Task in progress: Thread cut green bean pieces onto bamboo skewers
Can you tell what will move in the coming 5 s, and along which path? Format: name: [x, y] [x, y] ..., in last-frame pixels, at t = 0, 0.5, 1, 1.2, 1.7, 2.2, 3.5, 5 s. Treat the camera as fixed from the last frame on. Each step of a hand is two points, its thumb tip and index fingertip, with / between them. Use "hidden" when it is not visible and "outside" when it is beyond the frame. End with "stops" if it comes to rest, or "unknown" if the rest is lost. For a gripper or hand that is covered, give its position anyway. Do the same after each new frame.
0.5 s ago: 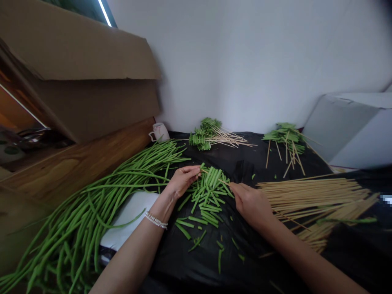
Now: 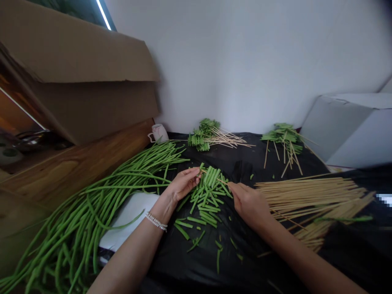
cut green bean piece: [201, 169] [209, 167] [210, 167] [209, 168] [207, 169] [206, 170] [204, 172] hidden
cut green bean piece: hidden hidden [188, 172] [189, 172] [192, 167] [191, 170] [195, 168] [197, 168]
left hand: [200, 171]/[200, 170] [192, 163]/[193, 164] [187, 177]/[186, 175] [189, 178]/[188, 177] [192, 171]/[193, 168] [195, 173]/[191, 172] [196, 169]/[196, 166] [197, 169]/[196, 167]

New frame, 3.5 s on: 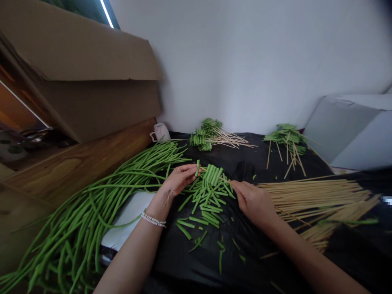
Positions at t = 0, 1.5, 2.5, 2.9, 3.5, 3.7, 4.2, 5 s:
cut green bean piece: [198, 167] [199, 168] [201, 168] [202, 169] [207, 167] [207, 168] [206, 170] [204, 171]
cut green bean piece: hidden hidden hidden hidden hidden hidden [192, 187] [198, 168]
left hand: [198, 169]/[199, 166] [199, 169]/[198, 166] [201, 170]/[199, 168] [203, 172]/[201, 171] [197, 171]/[194, 175] [195, 183]/[192, 183] [193, 189]/[194, 187] [198, 169]/[198, 166]

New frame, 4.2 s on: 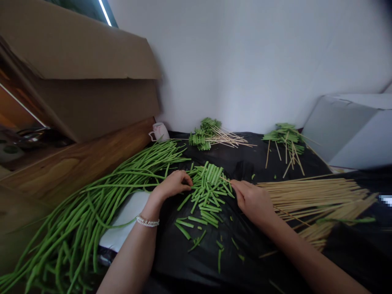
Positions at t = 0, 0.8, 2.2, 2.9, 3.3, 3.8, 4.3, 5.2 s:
cut green bean piece: [191, 187] [197, 168] [200, 171] [201, 172] [204, 168] [204, 168] [200, 170] hidden
cut green bean piece: hidden hidden hidden hidden hidden [185, 189] [193, 165] [194, 167]
left hand: [192, 189]/[193, 187] [197, 169]/[197, 166] [200, 171]/[198, 170] [202, 172]/[199, 172] [193, 195]/[186, 195] [192, 187]/[188, 189] [195, 168]/[194, 164] [195, 166]/[194, 165]

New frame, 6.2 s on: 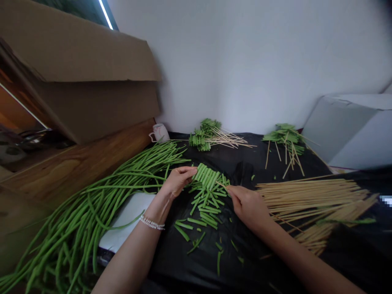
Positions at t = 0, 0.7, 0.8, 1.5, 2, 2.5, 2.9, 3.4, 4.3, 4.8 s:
bamboo skewer with a row of green bean pieces: [210, 178] [211, 178] [210, 179] [203, 165] [211, 142] [301, 134] [291, 140] stops
cut green bean piece: [198, 171] [198, 171] [198, 171] [182, 157] [189, 125] hidden hidden hidden hidden hidden
left hand: [198, 171]/[196, 169] [199, 171]/[197, 171] [199, 171]/[197, 171] [190, 164]/[185, 164] [182, 156]/[184, 153] [190, 161]/[191, 159] [191, 162]/[193, 160] [193, 164]/[195, 161] stops
right hand: [231, 192]/[225, 192] [232, 193]/[225, 191] [232, 194]/[225, 192] [242, 183]/[234, 178] [247, 173]/[245, 179] [281, 158]/[280, 156] [286, 159]/[293, 151] [287, 186]/[279, 187] [274, 181]/[271, 184] [265, 182]/[263, 184]

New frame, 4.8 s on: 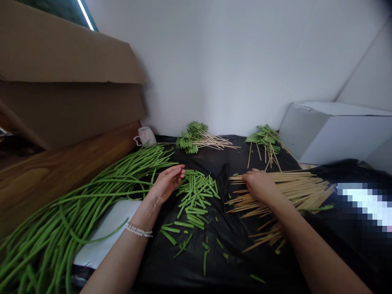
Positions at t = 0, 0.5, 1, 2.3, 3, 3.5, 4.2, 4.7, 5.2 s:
bamboo skewer: hidden [260, 175] [261, 177] [259, 178] [258, 178] [230, 183] [234, 187] [233, 187] [233, 191]
cut green bean piece: hidden hidden [200, 202] [199, 177] stops
left hand: [182, 169]/[184, 166] [185, 173]/[184, 175] [198, 205]/[198, 202] [199, 183]/[198, 179] [197, 179]/[196, 177] [198, 182]/[196, 177] [196, 179]/[195, 174] [195, 178]/[196, 174] [197, 179]/[197, 177]
right hand: [248, 181]/[246, 183] [249, 183]/[246, 184] [250, 183]/[248, 186] [247, 181]/[245, 183] [245, 182]/[244, 182] [222, 183]/[215, 181] [221, 189]/[212, 179] stops

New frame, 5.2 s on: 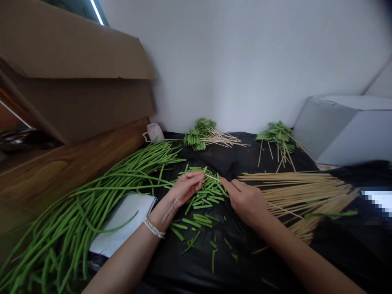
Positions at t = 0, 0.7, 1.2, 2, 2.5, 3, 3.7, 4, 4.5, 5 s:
bamboo skewer: [243, 189] [241, 192] [233, 187] [236, 178] [236, 179] [227, 180] [228, 180] [227, 181] stops
cut green bean piece: [205, 172] [205, 173] [210, 174] [219, 169] [218, 169] [216, 177] [212, 175] stops
cut green bean piece: hidden hidden hidden hidden [206, 209] [194, 165] [196, 165] [196, 166] [198, 168] [199, 169]
left hand: [205, 176]/[205, 174] [206, 178]/[206, 176] [209, 180]/[209, 177] [213, 199]/[208, 199] [205, 210]/[206, 208] [195, 169]/[195, 166] [196, 171]/[194, 167] stops
right hand: [229, 188]/[221, 179] [229, 189]/[222, 184] [225, 186]/[220, 184] [232, 179]/[230, 177] [232, 179]/[228, 177] [231, 185]/[221, 178] [230, 186]/[222, 178] stops

